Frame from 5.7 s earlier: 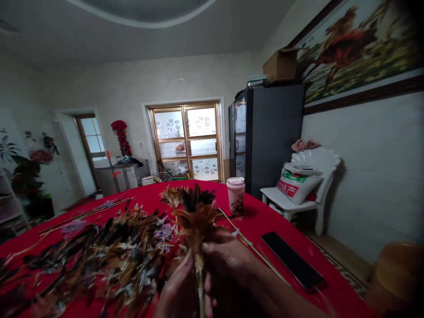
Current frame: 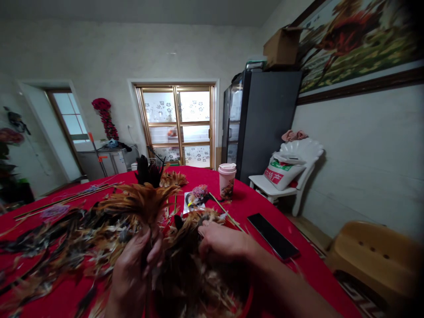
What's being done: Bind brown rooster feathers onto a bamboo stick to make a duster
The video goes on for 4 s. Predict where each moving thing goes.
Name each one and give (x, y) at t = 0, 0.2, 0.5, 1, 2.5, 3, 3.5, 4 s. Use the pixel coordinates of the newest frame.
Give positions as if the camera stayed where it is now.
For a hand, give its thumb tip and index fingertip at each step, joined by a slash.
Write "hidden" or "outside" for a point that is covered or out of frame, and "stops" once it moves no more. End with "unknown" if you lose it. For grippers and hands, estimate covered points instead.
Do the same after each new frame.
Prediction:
feather duster on a bamboo stick: (148, 203) (150, 203) (160, 206) (192, 219) (164, 206) (162, 207) (175, 210) (177, 212)
brown rooster feather: hidden hidden (203, 249) (195, 233) hidden hidden hidden hidden
left hand: (156, 228)/(152, 251) (155, 227)/(154, 246) (162, 231)/(161, 256) (192, 248)/(194, 270) (172, 233)/(174, 251) (170, 233)/(174, 247) (179, 238)/(181, 254) (178, 240)/(178, 236)
right hand: (209, 259)/(205, 261) (211, 255)/(208, 256) (211, 242)/(207, 245) (201, 246)/(203, 251) (199, 241)/(193, 250) (193, 279)/(196, 290) (194, 256)/(175, 239) (195, 251)/(188, 262)

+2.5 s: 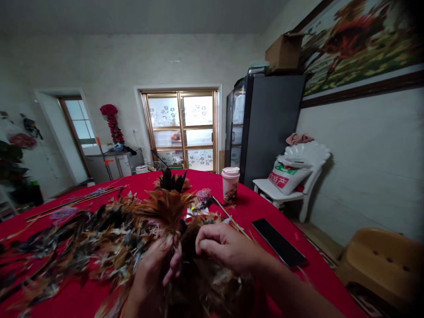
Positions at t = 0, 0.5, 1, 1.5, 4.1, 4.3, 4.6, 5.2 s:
feather duster on a bamboo stick: (168, 210) (167, 211) (180, 214) (181, 216) (207, 229) (198, 222) (180, 212) (160, 204)
thin binding thread: (188, 261) hidden hidden hidden hidden hidden hidden (195, 251)
left hand: (176, 237)/(178, 256) (174, 237)/(178, 251) (183, 243)/(185, 259) (182, 244)/(182, 241) (196, 256)/(196, 271) (190, 246)/(189, 263) (180, 242)/(181, 252) (168, 250)/(162, 238)
right hand: (203, 246)/(197, 255) (197, 285)/(200, 297) (198, 262)/(179, 243) (199, 256)/(192, 267) unknown

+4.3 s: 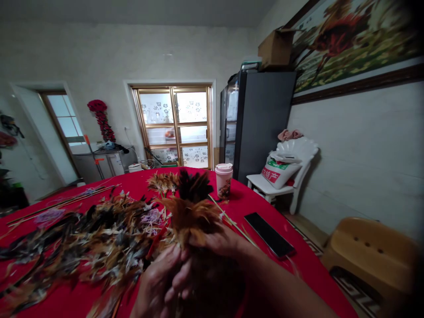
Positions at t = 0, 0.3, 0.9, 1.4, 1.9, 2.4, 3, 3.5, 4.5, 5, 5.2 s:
feather duster on a bamboo stick: (189, 219) (172, 210) (151, 202) (148, 201) (151, 200) (183, 214) (190, 217) (193, 215) (182, 213) (170, 208) (178, 214)
brown rooster feather: hidden hidden hidden hidden (197, 248) (191, 230) (187, 236) (187, 235) hidden hidden hidden
left hand: (181, 243)/(181, 259) (171, 239)/(172, 250) (159, 248)/(153, 236) (153, 236)/(152, 236) (154, 234)/(156, 239) (183, 244)/(184, 254) (188, 250)/(187, 265) (188, 249)/(187, 269) (175, 247)/(178, 259) (171, 238)/(174, 250) (179, 239)/(181, 233)
right hand: (186, 236)/(181, 228) (185, 247)/(186, 254) (205, 250)/(195, 255) (197, 266)/(198, 261) (202, 244)/(194, 243) (200, 238)/(200, 246) (193, 247)/(195, 248) (193, 247)/(194, 247) unknown

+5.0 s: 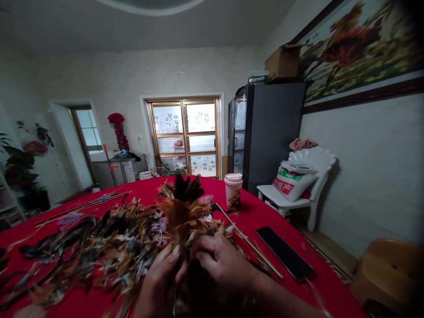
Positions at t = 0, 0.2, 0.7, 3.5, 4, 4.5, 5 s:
feather duster on a bamboo stick: (182, 217) (189, 223) (197, 226) (192, 224) (184, 224) (182, 221) (165, 215)
left hand: (182, 247)/(185, 261) (190, 250)/(191, 243) (193, 263)/(196, 253) (188, 257)/(196, 269) (191, 267)/(187, 264) (180, 246)/(186, 247) (170, 243)/(171, 255)
right hand: (201, 255)/(191, 264) (200, 261)/(190, 271) (200, 255)/(194, 266) (195, 245)/(198, 242) (193, 258)/(193, 263) (197, 248)/(196, 258) (214, 252)/(213, 257)

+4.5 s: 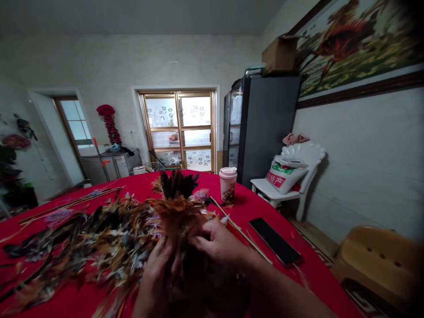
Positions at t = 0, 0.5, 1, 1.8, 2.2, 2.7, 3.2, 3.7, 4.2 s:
feather duster on a bamboo stick: (176, 215) (159, 209) (150, 207) (150, 208) (150, 207) (151, 207) (155, 208) (158, 209) (160, 210)
brown rooster feather: hidden hidden hidden (187, 297) (187, 297) (177, 292) (193, 230) (195, 235) (195, 224)
left hand: (174, 240)/(180, 240) (164, 237)/(165, 248) (159, 236)/(162, 238) (158, 235)/(161, 235) (160, 235)/(160, 241) (160, 234)/(161, 241) (161, 233)/(162, 240) (162, 234)/(165, 241) (165, 235)/(165, 246)
right hand: (191, 241)/(190, 250) (208, 244)/(207, 249) (203, 264)/(201, 264) (209, 220)/(205, 220) (205, 282)/(196, 281) (193, 281)/(191, 283) (206, 242)/(194, 237) (205, 236)/(194, 233) (203, 229)/(201, 228)

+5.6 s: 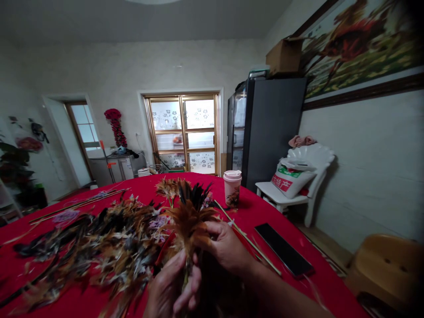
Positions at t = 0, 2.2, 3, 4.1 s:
feather duster on a bamboo stick: (189, 224) (178, 219) (195, 225) (192, 222)
left hand: (187, 251)/(197, 261) (178, 251)/(178, 259) (185, 258)/(189, 245) (186, 249)/(199, 264)
right hand: (193, 239)/(194, 247) (196, 256)/(187, 261) (193, 248)/(188, 253) unknown

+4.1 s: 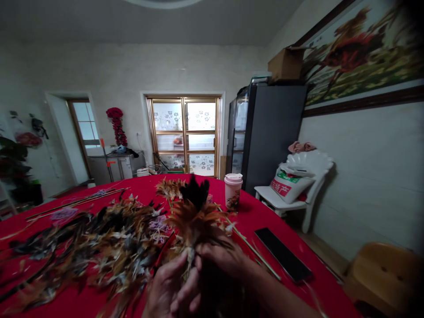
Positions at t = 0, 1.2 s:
left hand: (188, 252)/(201, 267) (182, 249)/(178, 245)

